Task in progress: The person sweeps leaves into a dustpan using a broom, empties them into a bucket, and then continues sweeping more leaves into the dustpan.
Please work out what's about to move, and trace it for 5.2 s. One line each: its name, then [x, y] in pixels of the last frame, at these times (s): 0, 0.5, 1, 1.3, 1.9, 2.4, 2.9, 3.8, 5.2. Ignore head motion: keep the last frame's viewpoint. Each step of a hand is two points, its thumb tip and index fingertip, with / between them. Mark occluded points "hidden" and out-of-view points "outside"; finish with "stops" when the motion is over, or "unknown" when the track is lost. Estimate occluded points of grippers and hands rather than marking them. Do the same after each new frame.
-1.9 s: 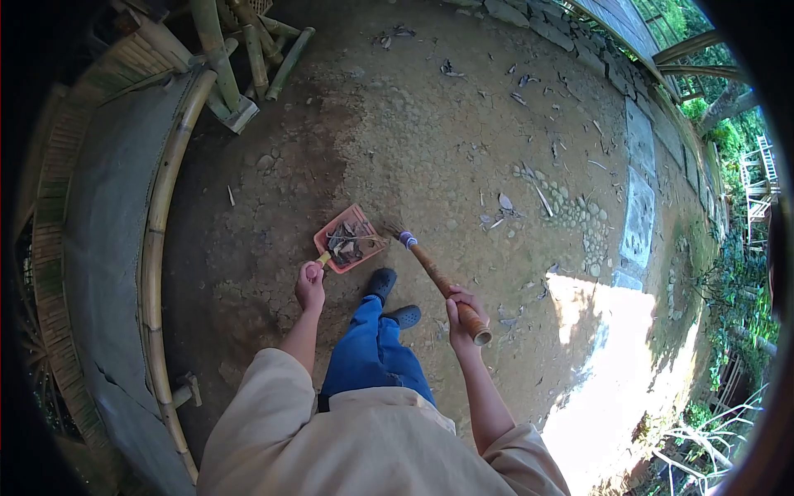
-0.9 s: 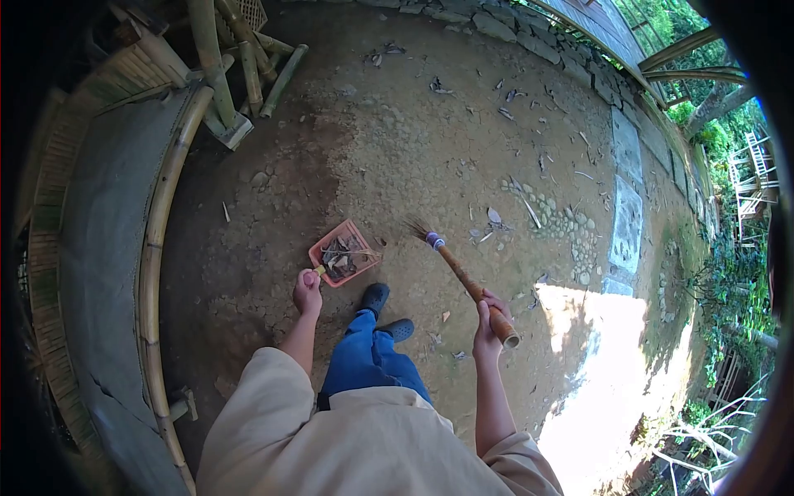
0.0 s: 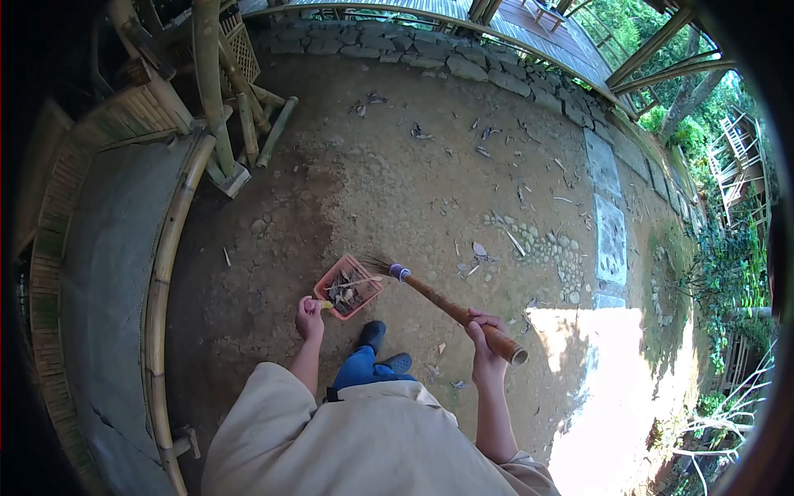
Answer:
bamboo-handled broom: [437, 299] [472, 271] [518, 228] [534, 186] [503, 116] [468, 69] [447, 39] [402, 29] [367, 27]
red dustpan with yellow handle: [346, 288] [349, 268] [361, 237] [382, 205] [402, 142] [377, 104] [359, 83] [353, 68] [336, 73]
left hand: [320, 301]/[311, 296] [315, 281]/[305, 276] [325, 238]/[315, 235] [339, 209]/[326, 207] [360, 148]/[349, 146] [351, 109]/[342, 108] [342, 91]/[333, 91] [347, 75]/[339, 76] [331, 83]/[324, 85]
right hand: [470, 323]/[474, 321] [517, 303]/[519, 301] [541, 239]/[542, 240] [542, 191]/[545, 192] [522, 123]/[524, 125] [489, 70]/[493, 72] [471, 38]/[474, 41] [411, 31]/[413, 31] [378, 29]/[378, 27]

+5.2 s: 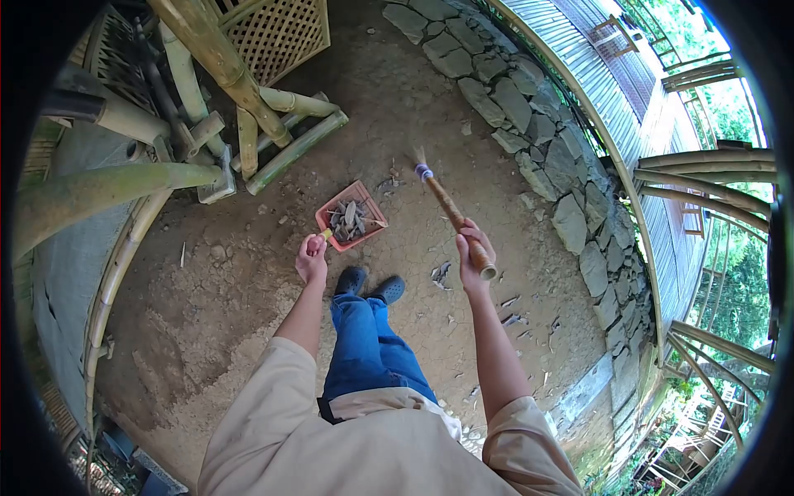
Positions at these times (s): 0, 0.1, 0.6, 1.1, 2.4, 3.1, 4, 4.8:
bamboo-handled broom: [447, 206] [439, 220] [455, 269] [446, 266] [471, 303] [510, 369] [496, 379] [488, 414]
red dustpan with yellow handle: [350, 217] [349, 217] [353, 217] [356, 218] [363, 228] [425, 259] [438, 271] [438, 288]
left hand: [324, 242]/[314, 235] [324, 241]/[314, 234] [327, 238]/[318, 231] [327, 238]/[318, 229] [332, 248]/[325, 236] [390, 261]/[391, 247] [406, 270]/[410, 258] [412, 282]/[415, 270]
right hand: [459, 237]/[462, 231] [450, 246]/[454, 242] [500, 305]/[500, 302] [453, 301]/[457, 299] [496, 350]/[499, 347] [501, 404]/[503, 404] [491, 425]/[494, 425] [474, 441]/[476, 442]

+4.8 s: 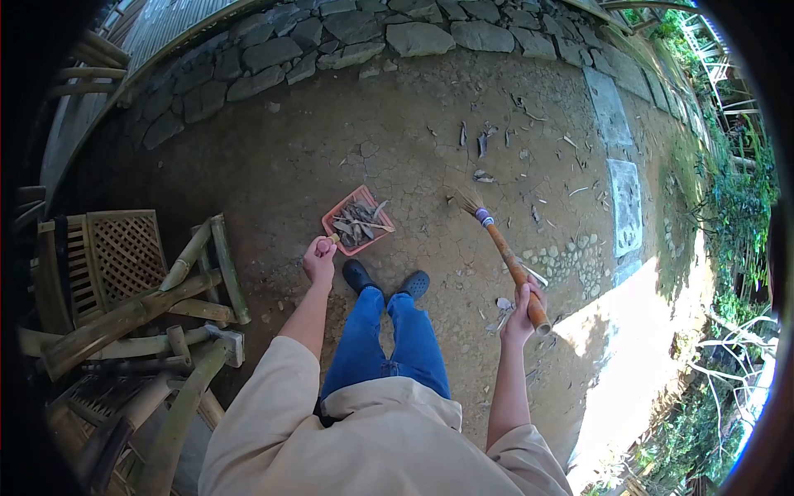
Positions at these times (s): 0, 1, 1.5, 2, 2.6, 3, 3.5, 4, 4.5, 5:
bamboo-handled broom: [505, 252] [495, 318] [448, 292] [427, 332] [487, 327] [457, 338] [478, 368] [518, 395] [516, 399] [521, 414]
red dustpan with yellow handle: [356, 222] [369, 257] [351, 256] [343, 253] [373, 255] [380, 255] [393, 262] [433, 291] [465, 311] [474, 319]
left hand: [335, 246]/[326, 237] [336, 266]/[327, 257] [321, 271]/[311, 262] [311, 271]/[303, 261] [343, 267]/[337, 256] [350, 266]/[344, 254] [356, 278]/[353, 263] [400, 298]/[401, 283] [435, 314]/[437, 300] [450, 314]/[453, 300]
right hand: [524, 287]/[527, 285] [513, 355]/[516, 353] [455, 321]/[460, 319] [455, 375]/[459, 373] [495, 365]/[497, 365] [465, 371]/[468, 371] [490, 411]/[492, 411] [512, 428]/[514, 428] [505, 417]/[508, 419] [519, 449]/[520, 449]

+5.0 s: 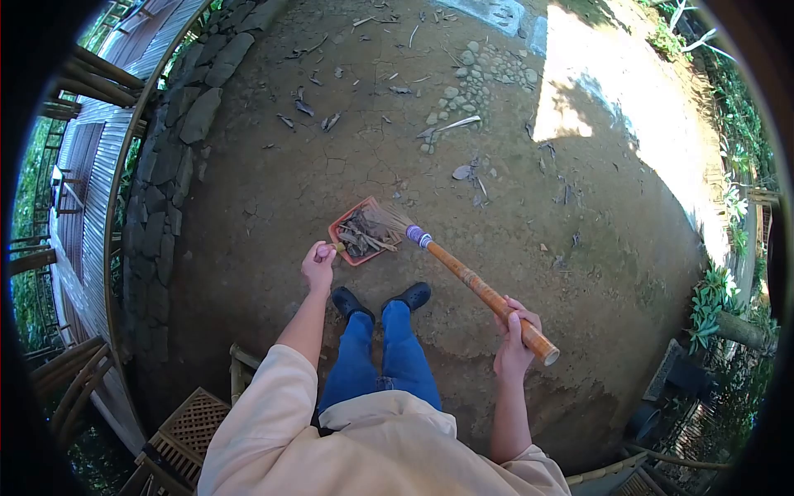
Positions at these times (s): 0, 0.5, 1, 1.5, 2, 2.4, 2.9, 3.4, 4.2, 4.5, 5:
bamboo-handled broom: [464, 274] [471, 219] [516, 268] [565, 263] [571, 194] [537, 186] [564, 194] [553, 196] [561, 191] [548, 184] [555, 192]
red dustpan with yellow handle: [365, 232] [368, 214] [381, 227] [421, 204] [449, 173] [444, 159] stops
left hand: [335, 253]/[325, 242] [344, 241]/[333, 231] [348, 244]/[337, 233] [386, 217]/[377, 205] [419, 186]/[412, 173] [419, 174]/[413, 161] [412, 173]/[406, 160] [417, 174]/[413, 162] [414, 177]/[409, 165] [413, 175]/[407, 161] [421, 168]/[415, 155]
right hand: [512, 315]/[515, 314] [490, 247]/[492, 245] [554, 310]/[560, 306] [588, 305]/[591, 301] [581, 223]/[585, 220] [556, 219]/[558, 218] [594, 236]/[596, 237] [551, 222]/[554, 222] [576, 224]/[579, 225] [555, 209]/[558, 211] [581, 230]/[585, 229]

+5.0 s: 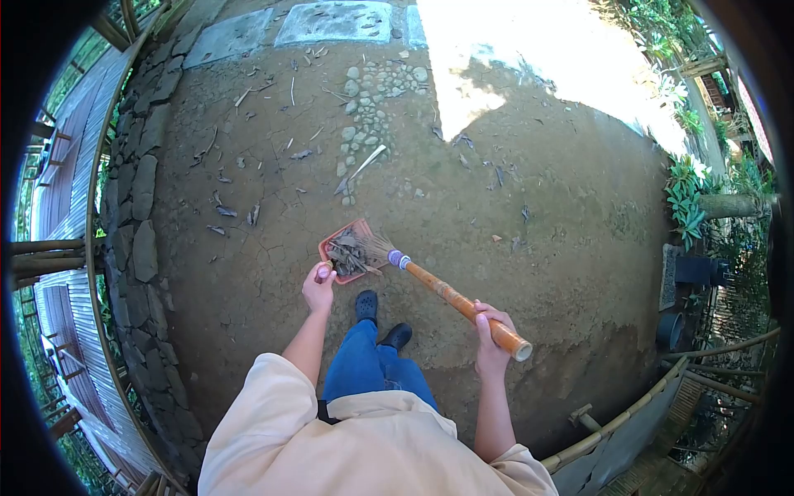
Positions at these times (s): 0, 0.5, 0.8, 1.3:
bamboo-handled broom: [443, 290] [547, 324] [601, 350] [644, 379]
red dustpan with yellow handle: [351, 252] [383, 244] [441, 246] [562, 277]
left hand: [335, 273]/[325, 263] [353, 262]/[342, 249] [412, 253]/[405, 238] [542, 260]/[540, 244]
right hand: [478, 317]/[481, 316] [589, 360]/[590, 361] [624, 383]/[621, 383] [649, 394]/[648, 396]

